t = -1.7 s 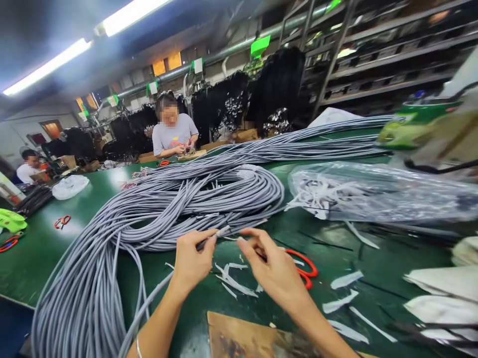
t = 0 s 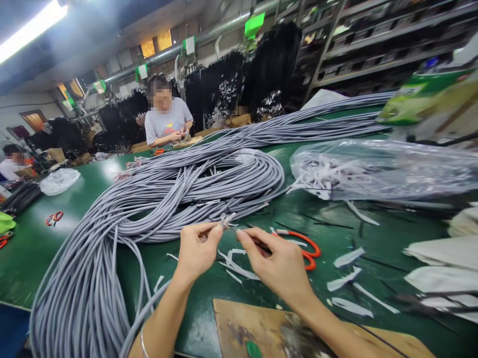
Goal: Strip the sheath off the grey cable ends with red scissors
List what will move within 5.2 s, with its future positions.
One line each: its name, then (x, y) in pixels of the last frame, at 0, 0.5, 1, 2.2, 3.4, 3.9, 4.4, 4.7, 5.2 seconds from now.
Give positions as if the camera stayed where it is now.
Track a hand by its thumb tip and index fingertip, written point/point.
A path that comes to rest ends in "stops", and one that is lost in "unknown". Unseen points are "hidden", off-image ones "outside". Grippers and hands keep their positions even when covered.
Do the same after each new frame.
grey cable: (211, 233) (210, 234) (212, 233) (218, 238) (228, 253) (217, 241) (230, 236) (228, 242) (218, 233)
thin black pick tool: (258, 242) (255, 267) (255, 238) (260, 242) (264, 242) (259, 235) (263, 242) (265, 249) (241, 272)
left hand: (225, 225)/(232, 228) (221, 230)/(230, 232) (223, 227)/(232, 236) (228, 236)/(234, 235) (240, 227)/(235, 243) (233, 234)/(217, 228) (244, 239)/(232, 255) (241, 240)/(231, 255) (229, 231)/(231, 222)
right hand: (238, 231)/(237, 244) (237, 246)/(233, 257) (242, 229)/(239, 237) (239, 232)/(235, 231) (238, 232)/(237, 239) (240, 225)/(241, 235) (237, 233)/(228, 232) (239, 238)/(226, 241) (228, 251)/(234, 269)

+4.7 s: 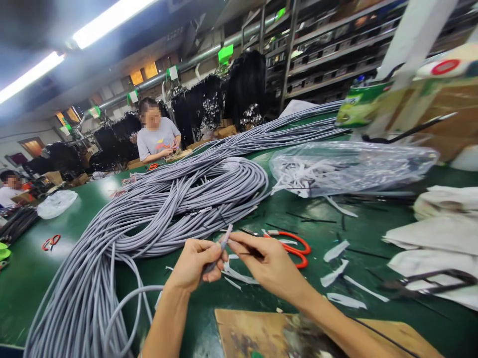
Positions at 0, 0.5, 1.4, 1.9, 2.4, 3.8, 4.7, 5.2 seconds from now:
grey cable: (220, 248) (210, 240) (216, 262) (206, 248) (208, 248) (215, 248) (207, 246) (207, 245)
thin black pick tool: (254, 252) (236, 278) (257, 251) (245, 260) (253, 259) (241, 239) (240, 253) (244, 256)
left hand: (228, 243)/(224, 261) (218, 237)/(221, 228) (231, 252)/(242, 265) (217, 237)/(223, 232) (220, 237)/(226, 233) (221, 249)/(231, 248) (215, 239)/(221, 249) (215, 239)/(219, 243)
right hand: (229, 243)/(219, 247) (221, 257)/(230, 275) (228, 238)/(250, 258) (218, 245)/(228, 264) (227, 240)/(235, 265) (225, 243)/(236, 257) (216, 250)/(239, 263) (231, 258)/(247, 271)

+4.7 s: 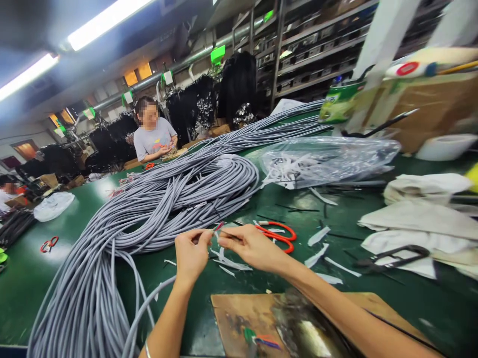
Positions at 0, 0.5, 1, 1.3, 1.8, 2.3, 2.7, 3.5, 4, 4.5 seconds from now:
red scissors: (276, 234) (276, 234) (251, 225) (224, 239) (228, 249) (229, 248) (246, 230) (242, 245) (241, 246) (248, 239)
grey cable: (203, 237) (203, 236) (195, 231) (191, 240) (195, 243) (195, 244) (193, 235) (205, 241) (205, 245) (205, 240)
thin black pick tool: (232, 237) (236, 242) (235, 274) stops
left hand: (211, 230)/(217, 239) (211, 230)/(214, 234) (199, 223)/(205, 236) (196, 223)/(199, 235) (200, 226)/(204, 240) (201, 226)/(203, 238) (202, 226)/(204, 235) (212, 224)/(214, 230) (208, 224)/(209, 227) (218, 234)/(209, 233)
right hand: (212, 239)/(233, 250) (226, 248)/(241, 258) (253, 225)/(250, 227) (222, 232)/(216, 224) (222, 239)/(221, 241) (215, 243)/(236, 251) (222, 222)/(236, 225) (213, 233)/(228, 238) (212, 233)/(228, 239) (217, 227)/(234, 234)

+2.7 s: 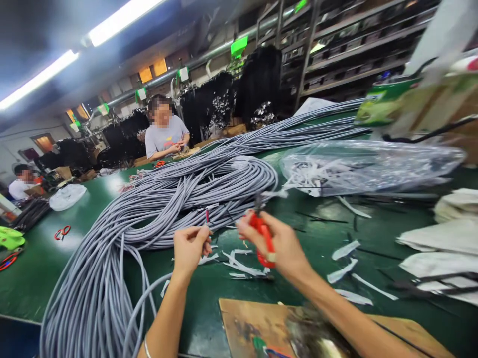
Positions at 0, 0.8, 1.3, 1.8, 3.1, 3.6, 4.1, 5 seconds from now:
red scissors: (262, 235) (259, 249) (260, 249) (271, 242) (261, 242) (313, 259) stops
grey cable: (203, 235) (216, 242) (216, 246) (216, 241) (200, 239) outside hidden hidden
thin black pick tool: (252, 278) (252, 278) (252, 278) (252, 278) (252, 278) (243, 272) (229, 269) (271, 267)
left hand: (213, 226)/(215, 236) (225, 226)/(226, 232) (221, 225)/(220, 228) (231, 236)/(221, 234) (211, 232)/(208, 231) outside outside (164, 211)/(159, 204)
right hand: (236, 224)/(250, 228) (225, 234)/(240, 241) (225, 235)/(241, 242) (230, 229)/(248, 238) (255, 237)/(260, 246) (250, 272)/(243, 279) (243, 276)/(233, 275) (258, 269)/(245, 268)

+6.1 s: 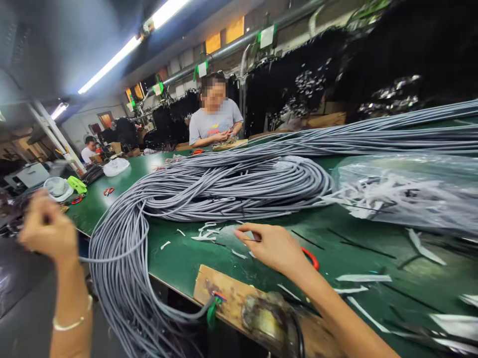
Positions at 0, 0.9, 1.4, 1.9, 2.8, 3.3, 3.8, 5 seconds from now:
grey cable: (91, 260) (247, 211) (243, 216) (238, 218) (239, 222) (237, 217) (236, 221) (234, 216)
thin black pick tool: (255, 236) (316, 219) (278, 222) (280, 227) (271, 231) (279, 231) (272, 233) (284, 223)
left hand: (84, 199)/(86, 190) (240, 214)/(250, 214) (249, 218)/(260, 217) (245, 216)/(255, 212) (244, 220)/(256, 219) (247, 214)/(253, 217) (245, 219)/(252, 220) (244, 217)/(250, 217)
right hand: (235, 232)/(232, 235) (271, 201)/(271, 209) (249, 208)/(251, 212) (256, 211)/(250, 224) (247, 221)/(242, 232) (261, 211)/(259, 227) (256, 216)/(253, 229) (257, 209)/(255, 217)

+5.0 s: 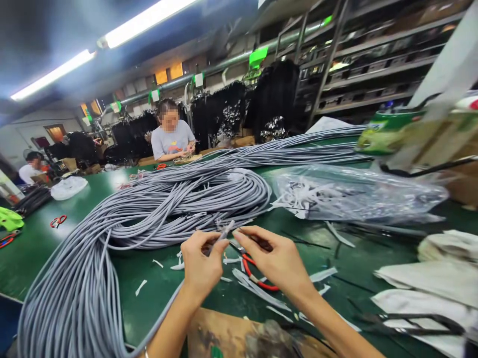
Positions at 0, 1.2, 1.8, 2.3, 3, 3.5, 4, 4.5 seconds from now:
grey cable: (214, 242) (211, 247) (215, 248) (202, 235) (224, 251) stops
thin black pick tool: (260, 243) (235, 247) (255, 247) (237, 248) (271, 252) (270, 259) (273, 259) (265, 260)
left hand: (223, 241)/(228, 239) (218, 239)/(227, 245) (223, 241)/(231, 253) (208, 230)/(215, 244) (238, 244)/(234, 252) (234, 247)/(229, 265) (230, 239)/(225, 268) (227, 240)/(228, 266)
right hand: (235, 232)/(232, 239) (245, 233)/(246, 243) (238, 237)/(239, 248) (228, 252)/(234, 255) (240, 242)/(234, 246) (236, 246)/(232, 250) (237, 244)/(236, 252) (234, 249)/(226, 254)

